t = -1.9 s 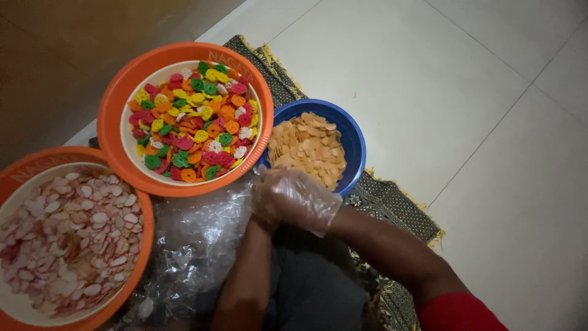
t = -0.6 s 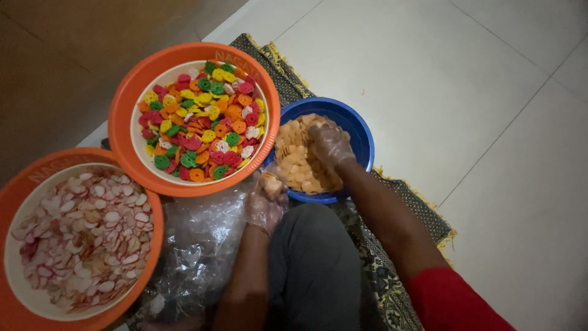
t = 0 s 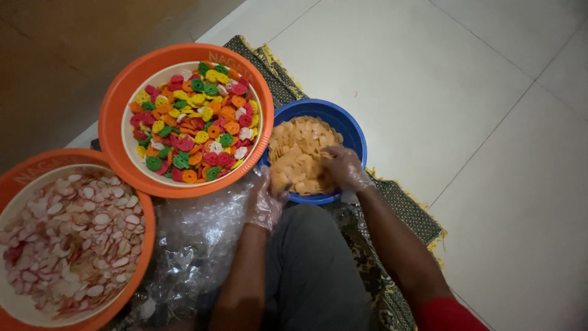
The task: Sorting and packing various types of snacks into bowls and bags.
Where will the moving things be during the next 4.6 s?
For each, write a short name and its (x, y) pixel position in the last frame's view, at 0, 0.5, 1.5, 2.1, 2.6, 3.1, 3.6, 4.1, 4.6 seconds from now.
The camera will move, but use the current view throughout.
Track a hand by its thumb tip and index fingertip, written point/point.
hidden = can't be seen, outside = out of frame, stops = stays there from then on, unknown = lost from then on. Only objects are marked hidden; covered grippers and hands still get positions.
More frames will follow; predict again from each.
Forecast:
left hand: (270, 165)/(272, 165) (276, 167)/(278, 167) (268, 167)/(279, 165) (255, 171)/(270, 172) (259, 171)/(269, 175) (266, 169)/(270, 168) (262, 171)/(268, 168) (277, 169)/(280, 166) (269, 170)/(275, 169)
right hand: (322, 160)/(321, 151) (326, 157)/(326, 147) (285, 190)/(293, 190) (315, 147)/(318, 143) (293, 178)/(308, 167) (309, 163)/(314, 166) (328, 157)/(328, 146) (313, 171)/(307, 165) (295, 168)/(297, 173)

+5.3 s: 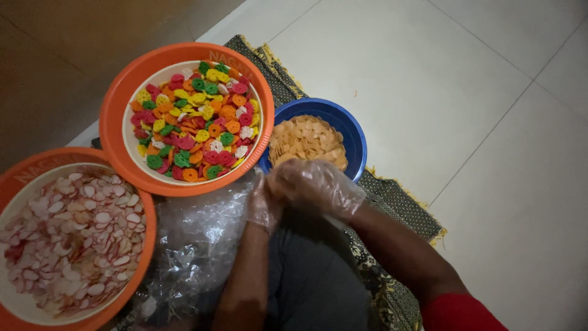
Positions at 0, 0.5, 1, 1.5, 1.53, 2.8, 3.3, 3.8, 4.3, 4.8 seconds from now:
small clear plastic bag of orange crackers: (276, 183) (267, 185) (258, 197) (264, 194) (265, 194) (281, 182) (279, 182) stops
left hand: (275, 169)/(286, 161) (253, 171)/(270, 175) (240, 185)/(259, 185) (247, 181)/(264, 183) (248, 180)/(265, 183) (264, 165)/(277, 170) (261, 164)/(278, 169) (262, 168)/(280, 169) (259, 168)/(275, 172) (260, 165)/(273, 169)
right hand: (279, 193)/(279, 178) (294, 144)/(293, 150) (260, 161)/(271, 138) (290, 171)/(298, 166) (294, 170)/(301, 166) (298, 160)/(298, 149) (296, 167)/(289, 155) (322, 144)/(321, 138) (303, 189)/(313, 170) (310, 168)/(312, 166)

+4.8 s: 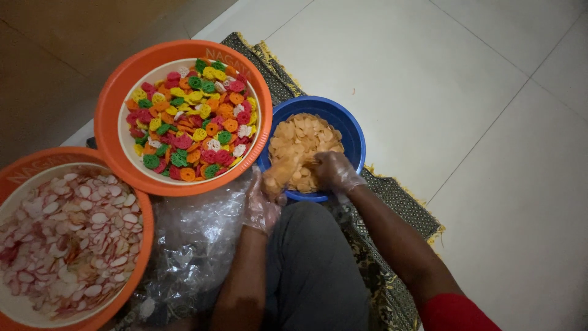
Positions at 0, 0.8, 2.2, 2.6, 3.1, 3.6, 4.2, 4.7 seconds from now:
left hand: (257, 165)/(271, 169) (252, 164)/(270, 172) (260, 161)/(281, 162) (261, 160)/(279, 163) (262, 161)/(280, 165) (256, 158)/(281, 162) stops
right hand: (308, 167)/(310, 165) (320, 156)/(324, 149) (304, 151)/(300, 144) (306, 153)/(296, 142) (303, 149)/(295, 137) (308, 178)/(312, 169) (318, 162)/(315, 164) (299, 150)/(300, 148)

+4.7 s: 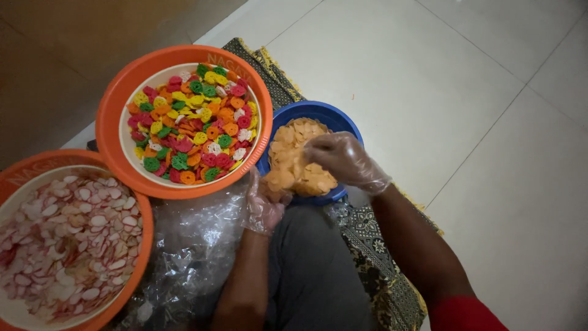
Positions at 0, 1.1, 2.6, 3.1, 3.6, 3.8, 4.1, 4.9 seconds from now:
small clear plastic bag of orange crackers: (277, 182) (273, 184) (151, 298) (141, 298) (141, 305) (137, 307) (144, 298) (131, 295)
left hand: (259, 160)/(276, 165) (253, 171)/(264, 162) (144, 271)/(152, 272) (112, 283)/(130, 284) (108, 286)/(126, 288) (106, 290)/(121, 289) (109, 285)/(125, 278) (163, 284)/(138, 269)
right hand: (300, 154)/(301, 151) (281, 180)/(292, 179) (121, 297)/(132, 294) (112, 315)/(112, 303) (119, 286)/(134, 298) (118, 288)/(124, 290) (131, 287)/(129, 285) outside/(98, 295)

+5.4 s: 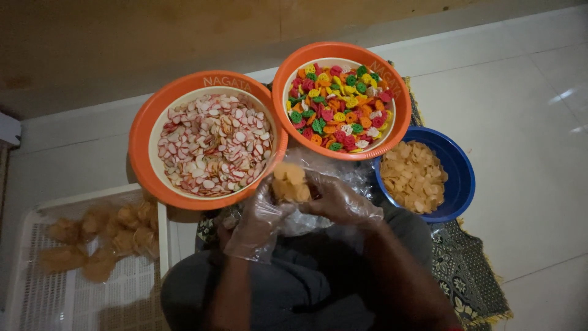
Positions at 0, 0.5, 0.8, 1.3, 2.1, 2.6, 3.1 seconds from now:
small clear plastic bag of orange crackers: (291, 183) (289, 187) (294, 190) (284, 196) (64, 255) (76, 246) (44, 249)
left hand: (299, 206)/(283, 171) (295, 188)/(289, 167) (286, 191)/(276, 185) (275, 186)/(278, 177) (75, 252)/(63, 248) (121, 264)/(133, 263) (96, 263)/(94, 254)
right hand: (289, 212)/(281, 174) (294, 173)/(284, 166) (296, 175)/(295, 175) (281, 180)/(282, 179) (59, 239)/(65, 238) (54, 233)/(57, 230) (45, 232)/(51, 242)

